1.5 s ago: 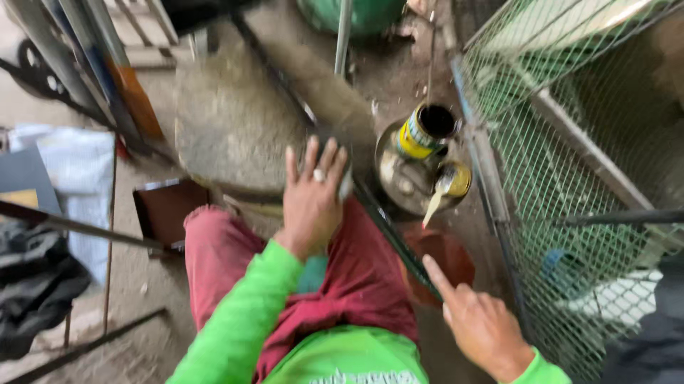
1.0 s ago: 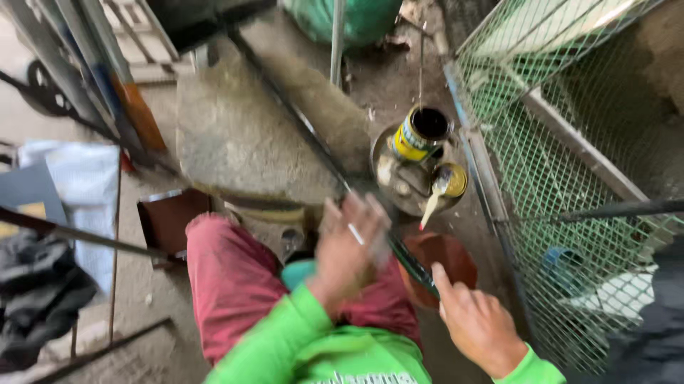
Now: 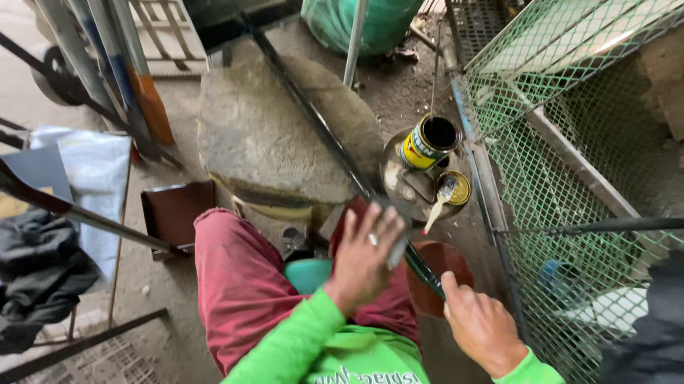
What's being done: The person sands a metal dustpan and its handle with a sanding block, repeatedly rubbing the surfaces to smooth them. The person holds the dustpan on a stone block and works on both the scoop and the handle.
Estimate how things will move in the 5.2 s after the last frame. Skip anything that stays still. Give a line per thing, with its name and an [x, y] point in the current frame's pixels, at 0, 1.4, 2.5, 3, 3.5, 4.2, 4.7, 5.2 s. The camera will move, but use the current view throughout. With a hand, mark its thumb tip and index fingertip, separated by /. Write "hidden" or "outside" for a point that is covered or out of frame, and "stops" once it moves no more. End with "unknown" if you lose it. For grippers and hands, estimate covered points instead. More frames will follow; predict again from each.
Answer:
dark long-handled metal dustpan: [297, 92] [273, 92] [281, 110] [279, 100] [281, 96] [283, 86] [264, 81] [254, 66]
gray sanding block: [393, 240] [414, 245] [414, 320] [358, 293] [439, 296] [396, 292] [374, 272] [356, 247]
left hand: [388, 246]/[396, 207] [399, 278]/[421, 239] [397, 344]/[421, 319] [346, 286]/[352, 291] [367, 272]/[370, 282] [381, 239]/[386, 243] [347, 148]/[328, 119] [326, 150]/[329, 124]
right hand: [450, 309]/[450, 277] [421, 296]/[430, 263] [386, 316]/[384, 298] [414, 325]/[419, 276] [451, 309]/[420, 275] [395, 299]/[407, 266] [373, 278]/[385, 243] [359, 253]/[364, 219]

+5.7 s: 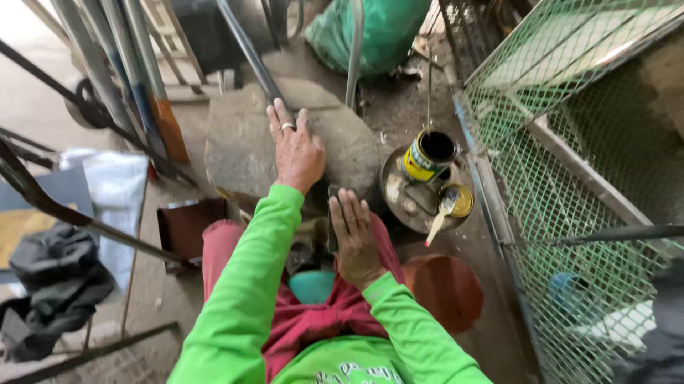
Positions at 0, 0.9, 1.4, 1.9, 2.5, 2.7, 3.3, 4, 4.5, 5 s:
dark long-handled metal dustpan: [256, 64] [269, 78] [272, 76] [266, 77] [268, 80] [274, 85] [269, 77] [271, 103] [234, 96] [205, 99]
gray sanding block: [335, 217] [341, 235] [345, 241] [342, 248] [378, 283] [410, 272] [342, 243] [321, 239] [288, 214] [269, 235]
left hand: [313, 142]/[304, 114] [324, 152]/[311, 123] [324, 151]/[312, 122] [325, 153]/[311, 124] [325, 151]/[312, 123] [326, 153]/[314, 125] [327, 159]/[315, 130] [317, 258]/[337, 258] [312, 272]/[320, 280] [307, 274]/[309, 270]
right hand: [341, 240]/[338, 203] [344, 258]/[345, 223] [351, 270]/[358, 235] [357, 265]/[334, 244] [393, 278]/[366, 255] [418, 290]/[404, 259] [343, 269]/[346, 230] [337, 272]/[317, 242] [308, 240]/[280, 205] [280, 240]/[246, 214]

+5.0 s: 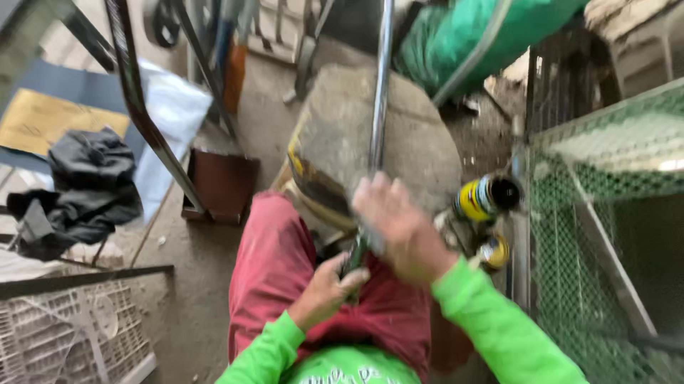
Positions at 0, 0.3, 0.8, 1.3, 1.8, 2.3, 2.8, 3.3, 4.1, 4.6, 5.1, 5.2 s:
dark long-handled metal dustpan: [383, 73] [377, 82] [386, 67] [380, 53] [380, 53] [387, 59] [378, 61] [380, 69] [388, 69] [383, 73] [386, 79] [394, 80]
gray sanding block: [370, 222] [345, 242] [337, 225] [345, 156] [338, 180] [345, 182] [333, 180] [309, 239] [349, 94] [316, 139] [432, 164] [431, 166]
left hand: [366, 268]/[365, 264] [365, 253]/[363, 225] [357, 251]/[356, 245] [348, 269]/[344, 273] [323, 278]/[326, 251] [302, 271]/[305, 253] [284, 255]/[285, 242] [272, 259]/[277, 242] [267, 247]/[265, 230] [272, 248]/[263, 213] [314, 271]/[310, 259] [344, 274]/[337, 256]
right hand: [376, 231]/[357, 194] [361, 251]/[345, 223] [353, 229]/[330, 197] [360, 168]/[344, 140] [348, 193]/[332, 161] [352, 197]/[338, 165] [332, 225]/[323, 182] [327, 242]/[307, 215] [346, 124]/[341, 91] [321, 158]/[308, 117] [414, 201]/[423, 160] [409, 205]/[425, 158]

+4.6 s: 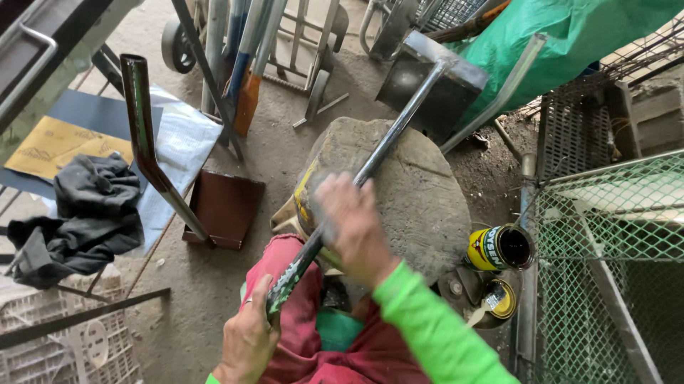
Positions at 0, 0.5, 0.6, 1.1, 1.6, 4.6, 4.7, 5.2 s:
dark long-handled metal dustpan: [397, 129] [396, 132] [403, 137] [411, 138] [431, 148] [414, 163] [424, 169] [412, 163]
gray sanding block: [325, 211] [448, 243] [445, 240] [459, 267] [459, 267] [462, 290] [467, 292] [474, 290]
left hand: [273, 308]/[265, 272] [317, 333]/[313, 319] [348, 342]/[342, 321] [365, 341]/[359, 321] [373, 355]/[362, 333] [534, 60]/[531, 30] [490, 113]/[492, 54] [358, 231]/[340, 189]
right hand: [330, 224]/[318, 185] [427, 275]/[438, 235] [421, 276]/[439, 227] [418, 257]/[402, 231] [397, 263]/[392, 262] [464, 323]/[466, 296] [462, 313]/[465, 288] [449, 306]/[463, 289]

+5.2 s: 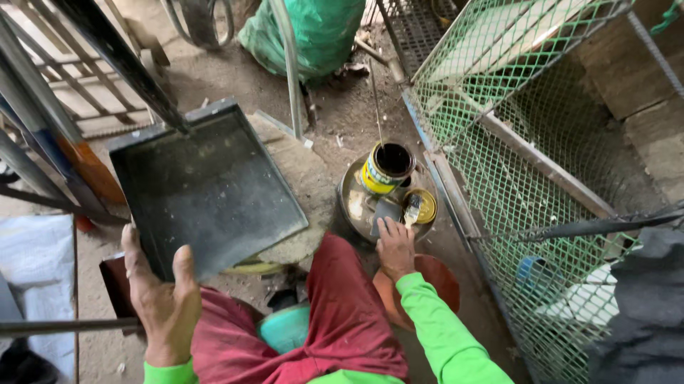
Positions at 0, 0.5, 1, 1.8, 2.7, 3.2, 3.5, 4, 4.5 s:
dark long-handled metal dustpan: [195, 160] [195, 153] [205, 155] [213, 144] [211, 148] stops
thin metal stirring rod: [376, 105] [376, 105] [376, 105] [407, 146] [421, 146] [414, 145] stops
left hand: [184, 253]/[128, 231] [165, 247]/[141, 221] [170, 237]/[151, 213] [193, 229]/[185, 215] stops
right hand: [377, 243]/[378, 222] [402, 253]/[411, 226] [409, 224]/[417, 205] [406, 154]/[408, 158] [403, 148]/[398, 155] [398, 152]/[393, 162] [397, 147]/[392, 156] [396, 153]/[392, 161] [401, 149]/[397, 156]

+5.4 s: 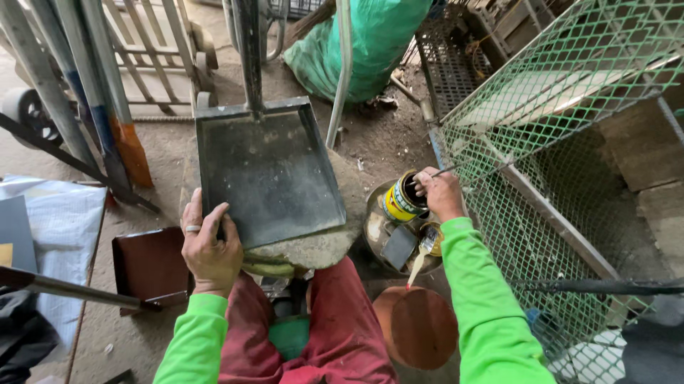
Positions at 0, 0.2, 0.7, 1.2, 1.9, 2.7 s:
thin metal stirring rod: [444, 171] [449, 164] [446, 169] [446, 170] [448, 162] [429, 136]
right hand: [427, 172]/[420, 177] [429, 176]/[426, 183] [430, 172]/[425, 178] [427, 174]/[420, 182] [431, 168]/[427, 177] [422, 265]/[430, 257]

